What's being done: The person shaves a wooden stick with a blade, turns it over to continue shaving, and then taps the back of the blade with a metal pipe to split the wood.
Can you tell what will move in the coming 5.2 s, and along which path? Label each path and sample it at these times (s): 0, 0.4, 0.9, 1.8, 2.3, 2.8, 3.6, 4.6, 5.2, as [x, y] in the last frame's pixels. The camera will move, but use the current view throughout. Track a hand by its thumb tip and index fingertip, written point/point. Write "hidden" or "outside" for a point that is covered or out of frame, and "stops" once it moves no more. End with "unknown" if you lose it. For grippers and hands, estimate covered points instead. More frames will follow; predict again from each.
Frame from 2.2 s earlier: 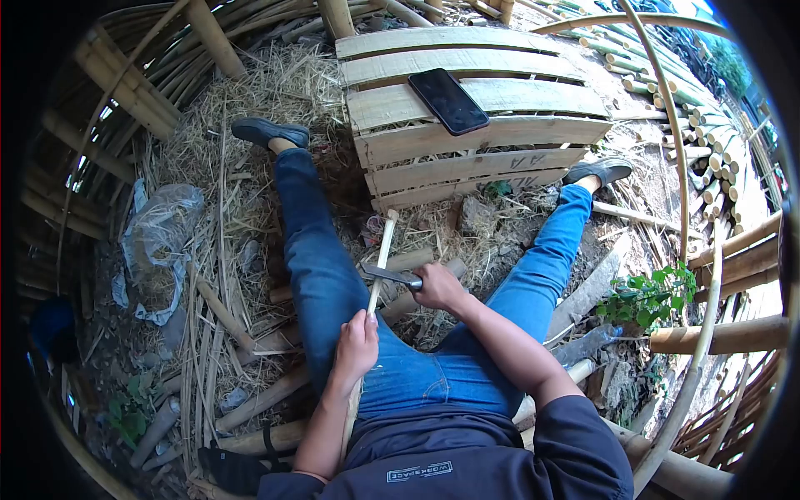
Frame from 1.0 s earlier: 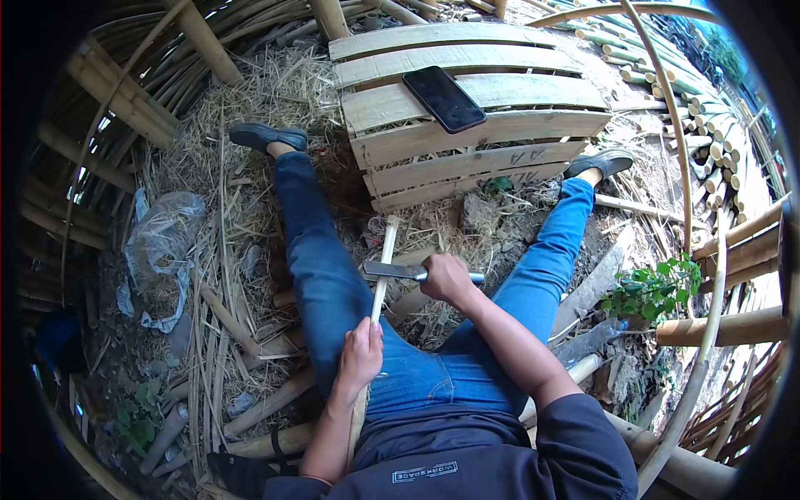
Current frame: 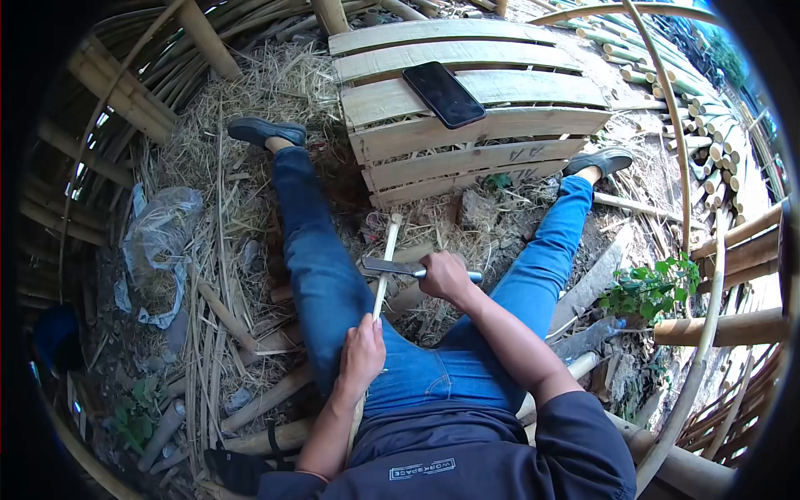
long pale bamboo stick: [376, 312] [381, 315] [380, 315] [379, 316] [381, 316] [380, 316] [372, 317] [357, 310] [350, 308]
knife with metal pipe handle: [416, 270] [432, 246] [411, 277] [421, 262] [422, 265] [423, 264] [417, 265] [410, 270] [406, 274]
left hand: [380, 320]/[376, 328] [382, 323]/[379, 331] [381, 322]/[376, 331] [380, 322]/[377, 330] [383, 323]/[379, 332] [382, 322]/[379, 331] [374, 321]/[376, 338] [356, 309]/[365, 326] [350, 301]/[361, 315]
right hand: [429, 275]/[429, 273] [440, 256]/[444, 256] [422, 282]/[422, 280] [432, 266]/[432, 263] [433, 270]/[433, 267] [433, 268]/[434, 265] [428, 270]/[429, 267] [416, 277]/[419, 275] [409, 284]/[414, 278]

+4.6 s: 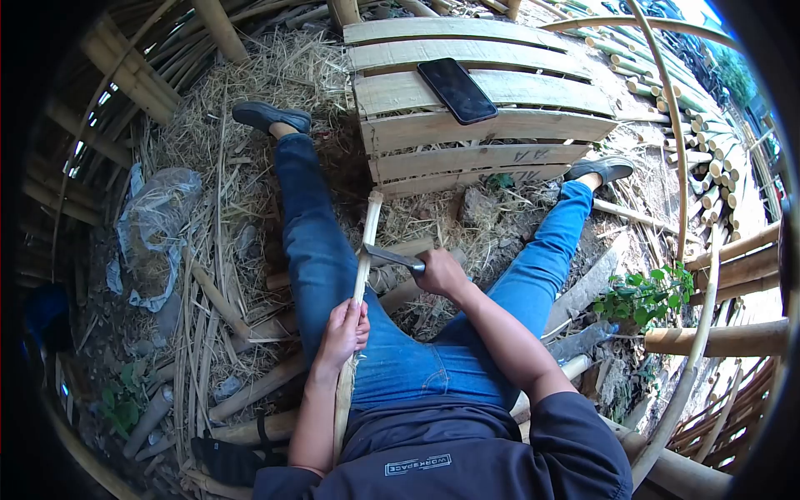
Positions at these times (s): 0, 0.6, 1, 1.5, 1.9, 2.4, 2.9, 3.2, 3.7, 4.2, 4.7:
long pale bamboo stick: [358, 300] [352, 297] [347, 294] [359, 296] [365, 296] [376, 293] [383, 297] stops
knife with metal pipe handle: [411, 262] [407, 266] [404, 257] [410, 253] [415, 249] [427, 252] [443, 232] [429, 248] [444, 232] [428, 252] [428, 253]
left hand: [357, 298]/[365, 316] [351, 289]/[362, 305] [348, 268]/[361, 280] [360, 269]/[371, 282] [363, 265]/[369, 285] [384, 282]/[383, 300] [389, 287]/[386, 306] [385, 285]/[382, 302] [393, 295]/[390, 311] stops
right hand: [416, 270]/[419, 268] [410, 277]/[415, 271] [405, 271]/[416, 264] [416, 273]/[418, 256] [414, 267]/[423, 259] [436, 258]/[437, 258] [448, 243]/[452, 242] [435, 254]/[436, 251] [450, 242]/[451, 240] [423, 261]/[433, 258] [436, 260]/[437, 256]

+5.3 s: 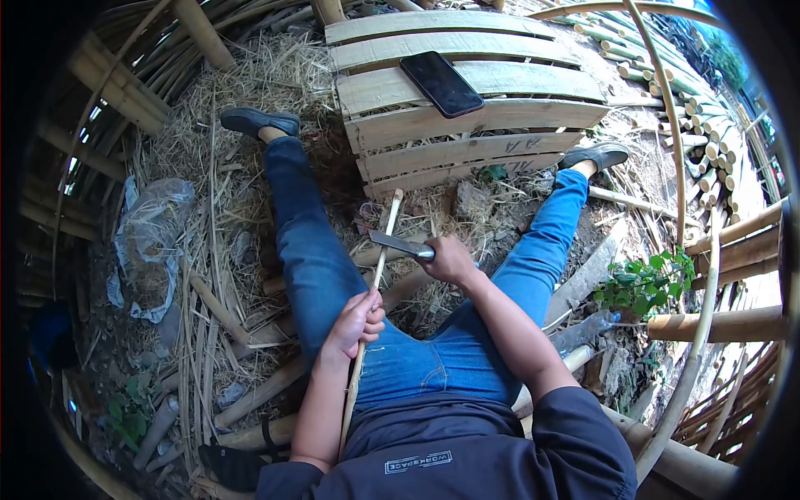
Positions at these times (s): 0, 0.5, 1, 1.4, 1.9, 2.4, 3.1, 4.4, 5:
knife with metal pipe handle: [420, 251] [436, 231] [420, 253] [436, 229] [423, 247] [439, 228] [430, 240] [429, 239] [419, 252]
right hand: [424, 256]/[429, 255] [444, 241]/[445, 238] [428, 260]/[428, 258] [444, 238]/[445, 236] [432, 254]/[431, 250] [448, 238]/[447, 236] [441, 250]/[441, 245] [427, 249]/[435, 246] [429, 257]/[431, 256]

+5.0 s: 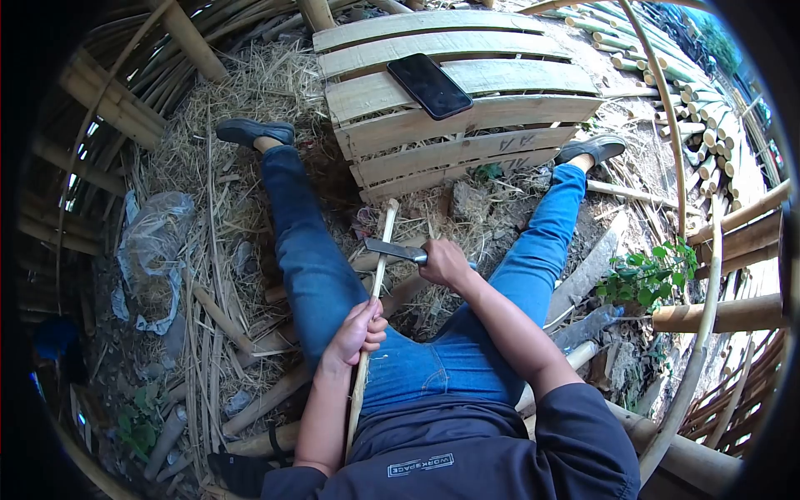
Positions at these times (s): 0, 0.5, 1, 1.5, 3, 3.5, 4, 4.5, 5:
knife with metal pipe handle: [416, 255] [433, 233] [423, 245] [428, 239] [428, 238] [428, 240] [428, 239] stops
right hand: [426, 260]/[429, 258] [436, 243]/[442, 242] [434, 252]/[434, 251] [436, 248]/[436, 245] [440, 250]/[441, 246] [425, 251]/[435, 247] [439, 249]/[438, 245] [447, 240]/[446, 234] [438, 245]/[438, 240]

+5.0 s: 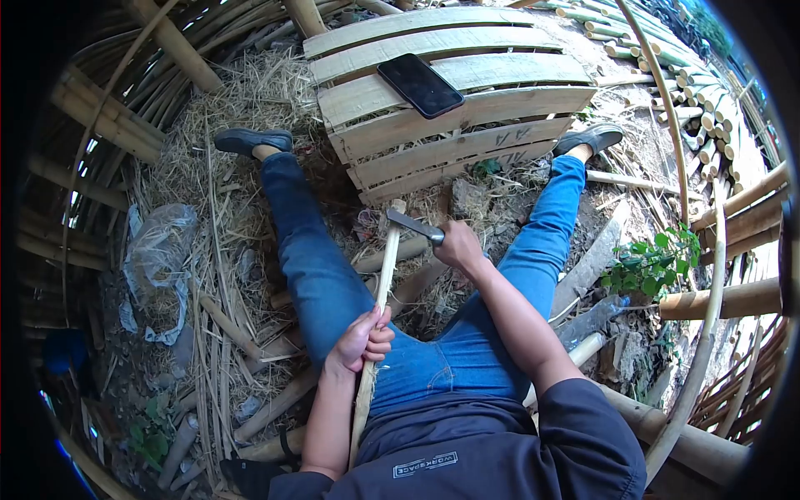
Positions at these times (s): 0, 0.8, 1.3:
knife with metal pipe handle: [431, 232] [419, 252] [417, 246]
right hand: [439, 243]/[439, 239] [431, 262]/[430, 258] [431, 258]/[429, 252]

